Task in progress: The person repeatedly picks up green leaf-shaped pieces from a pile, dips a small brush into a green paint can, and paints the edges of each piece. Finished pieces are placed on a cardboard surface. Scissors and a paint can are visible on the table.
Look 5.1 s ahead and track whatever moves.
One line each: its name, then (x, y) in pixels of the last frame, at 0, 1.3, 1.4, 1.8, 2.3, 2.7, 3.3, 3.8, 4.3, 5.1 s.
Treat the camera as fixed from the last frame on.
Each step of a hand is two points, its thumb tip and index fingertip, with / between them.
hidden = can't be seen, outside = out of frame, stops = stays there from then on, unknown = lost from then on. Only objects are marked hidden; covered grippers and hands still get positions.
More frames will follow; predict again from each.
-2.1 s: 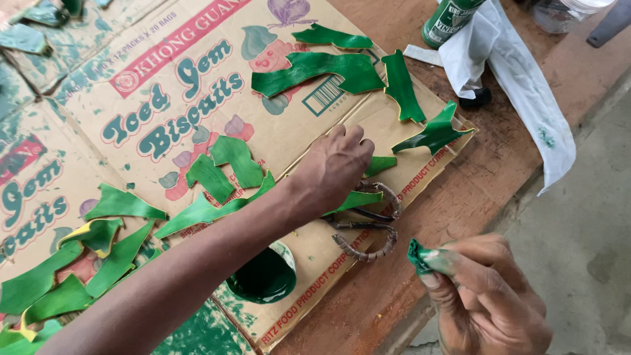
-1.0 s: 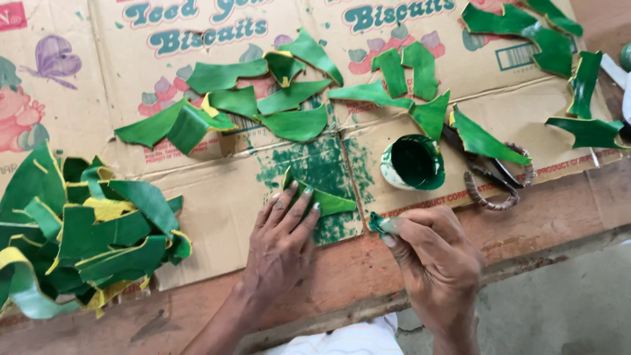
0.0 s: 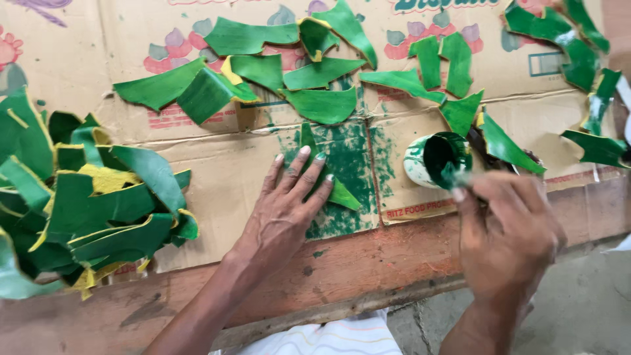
small paint-soaked sponge dauber: (450, 176) (466, 156) (387, 172) (298, 161) (297, 183) (304, 189) (307, 188) (315, 203) (345, 262) (299, 209)
curved triangular green leather piece: (333, 187) (323, 203) (324, 208) (321, 205) (310, 211) (315, 214) (311, 209) (312, 210) (315, 204) (306, 197)
left hand: (305, 208)/(324, 178) (300, 223)/(304, 202) (302, 227)/(306, 195) (286, 227)/(301, 200) (290, 227)/(286, 198) (293, 218)/(296, 162) (285, 219)/(301, 161) (285, 218)/(295, 155) (287, 216)/(295, 156) (281, 223)/(296, 158)
right hand: (456, 185)/(459, 180) (465, 165)/(467, 157) (400, 178)/(397, 168) (309, 160)/(299, 152) (315, 185)/(297, 177) (324, 193)/(303, 183) (325, 196)/(306, 184) (338, 210)/(316, 200) (361, 269)/(346, 260) (315, 213)/(298, 204)

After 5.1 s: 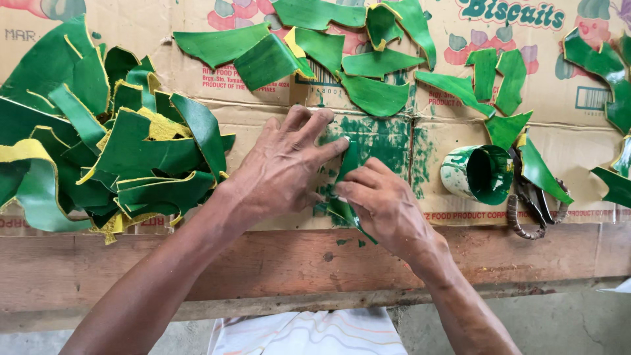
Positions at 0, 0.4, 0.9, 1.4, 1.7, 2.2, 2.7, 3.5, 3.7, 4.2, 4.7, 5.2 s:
small paint-soaked sponge dauber: (335, 193) (336, 215) (363, 235) (380, 148) (353, 141) (346, 150) (346, 153) (346, 181) (347, 190) (350, 186) (372, 219) (392, 249)
curved triangular green leather piece: (343, 182) (344, 185) (348, 193) (347, 195) (345, 196) (344, 202) (347, 206) (350, 209) (352, 213) (359, 213) (367, 199) (369, 193)
left hand: (310, 203)/(343, 141) (314, 201)/(343, 143) (321, 201)/(343, 141) (318, 203)/(342, 143) (322, 202)/(339, 140) (314, 206)/(326, 137) (314, 213)/(340, 174) (318, 213)/(340, 152) (320, 209)/(350, 140) (346, 173)/(382, 142) (351, 157)/(394, 130) (350, 160)/(391, 129)
right hand: (349, 201)/(337, 188) (356, 230)/(338, 215) (386, 250)/(368, 234) (390, 157)/(385, 146) (364, 147)/(361, 133) (354, 157)/(349, 145) (354, 160)/(349, 148) (364, 193)/(348, 178) (368, 200)/(351, 187) (370, 214)/(354, 190) (389, 222)/(370, 203) (405, 256)/(397, 243)

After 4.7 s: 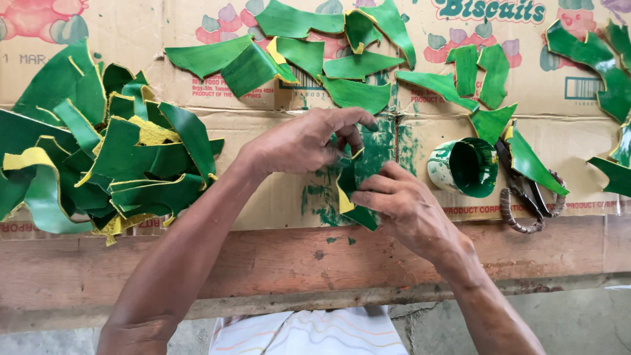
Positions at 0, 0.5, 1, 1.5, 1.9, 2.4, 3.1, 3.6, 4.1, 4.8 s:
small paint-soaked sponge dauber: (359, 214) (382, 243) (386, 203) (418, 204) (419, 215) (418, 219) outside (621, 217) (621, 220) (493, 251)
curved triangular green leather piece: (352, 194) (352, 188) (348, 189) (357, 182) (360, 182) (361, 184) outside (630, 129) stops
left hand: (334, 153)/(374, 123) (333, 156)/(370, 122) (314, 199)/(322, 157) (322, 175)/(321, 144) (343, 198)/(340, 146) (326, 195)/(346, 121) (601, 128)/outside (595, 109)/outside outside (360, 129)/(383, 85)
right hand: (377, 216)/(355, 197) (397, 251)/(387, 238) (391, 210)/(391, 198) (427, 217)/(429, 205) (425, 226)/(431, 214) (425, 231)/(429, 219) outside (619, 230)/outside (624, 232)/outside (496, 260)/(514, 251)

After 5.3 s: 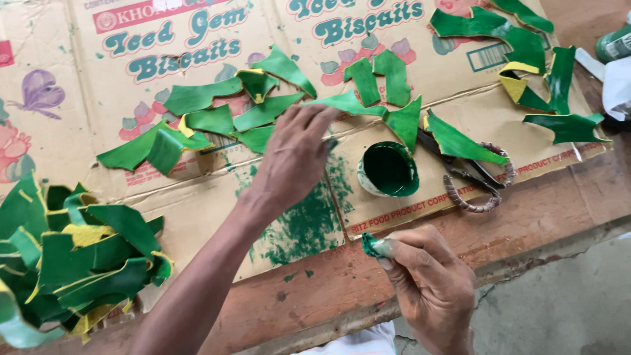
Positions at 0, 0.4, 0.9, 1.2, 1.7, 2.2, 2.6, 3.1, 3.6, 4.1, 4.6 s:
small paint-soaked sponge dauber: (372, 246) (412, 240) (444, 259) (373, 231) (285, 171) (262, 174) (271, 200) (280, 235) (290, 256) (290, 200) (271, 185)
long tapered green leather piece: (456, 142) (456, 142) (477, 104) (299, 195) (287, 215) (291, 219) (289, 229) (278, 226) (289, 221) (284, 218) (279, 217)
left hand: (332, 143)/(337, 108) (439, 132)/(447, 122) (443, 109)/(459, 92) (293, 218)/(287, 203) (294, 263)/(278, 218) (287, 269)/(278, 233) (286, 269)/(274, 241) (255, 203)/(265, 166) (266, 186)/(280, 171) (263, 177)/(272, 164) (256, 178)/(267, 163)
right hand: (381, 256)/(383, 240) (419, 250)/(428, 234) (448, 268)/(460, 253) (383, 241)/(387, 228) (291, 179)/(285, 167) (270, 178)/(261, 170) (284, 204)/(270, 197) (299, 247)/(277, 230) (312, 268)/(288, 255) (302, 203)/(289, 195) (285, 192)/(267, 182)

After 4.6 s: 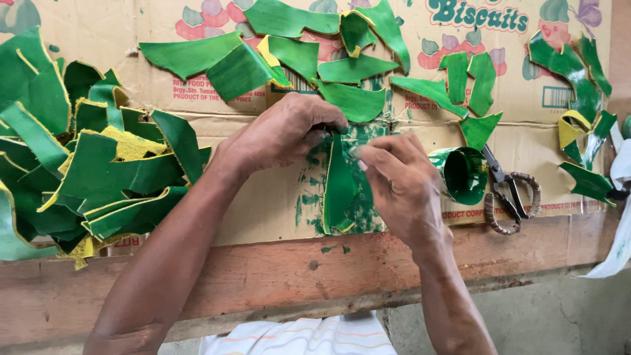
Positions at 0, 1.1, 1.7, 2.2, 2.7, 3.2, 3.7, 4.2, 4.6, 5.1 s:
small paint-soaked sponge dauber: (355, 154) (369, 171) (355, 214) (333, 147) (320, 275) (338, 146) (363, 280) (402, 271) (418, 279) (454, 284)
long tapered green leather piece: (338, 187) (340, 186) (339, 185) (337, 188) (337, 182) (336, 185) (340, 179) (340, 179) (338, 180) (327, 169)
left hand: (321, 136)/(343, 124) (322, 134)/(342, 123) (321, 131)/(342, 118) (324, 133)/(342, 120) (322, 131)/(342, 119) (320, 130)/(342, 119) (318, 123)/(362, 94) (350, 227)/(341, 163) (352, 224)/(337, 163) (348, 215)/(333, 152)
right hand: (365, 166)/(356, 151) (378, 178)/(373, 170) (371, 225)/(361, 212) (344, 155)/(334, 142) (339, 289)/(329, 279) (351, 157)/(343, 148) (386, 292)/(373, 280) (409, 280)/(413, 269) (423, 288)/(431, 280) (457, 291)/(473, 287)

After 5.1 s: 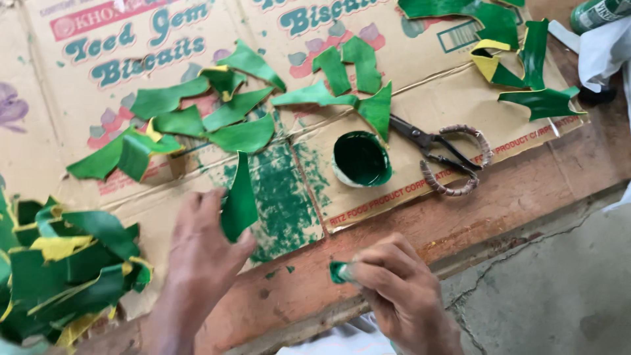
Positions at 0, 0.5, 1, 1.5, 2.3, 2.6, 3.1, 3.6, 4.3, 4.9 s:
small paint-soaked sponge dauber: (338, 271) (511, 195) (497, 188) (483, 186) (483, 209) (416, 211) (351, 156) (357, 156) (281, 185) (197, 166)
long tapered green leather piece: (239, 201) (440, 101) (437, 81) (449, 73) (458, 65) stops
narrow-necked green leather piece with flared end: (340, 100) (340, 100) (340, 100) (340, 100) (323, 70) (226, 235) (260, 200) (273, 192) (244, 211) (235, 205)
left hand: (249, 236)/(218, 187) (414, 82)/(436, 73) (416, 75)/(448, 14) (431, 64)/(453, 22) (318, 56)/(308, 30) (208, 203)/(195, 182) (259, 241)/(228, 207) (243, 232)/(254, 194) (248, 255)/(256, 240) (237, 259)/(234, 225)
right hand: (353, 277)/(350, 268) (513, 198)/(532, 189) (499, 194)/(518, 184) (484, 196)/(501, 180) (487, 209)/(502, 204) (423, 213)/(433, 202) (359, 160)/(354, 156) (369, 165)/(361, 149) (293, 190)/(281, 181) (210, 167)/(197, 159)

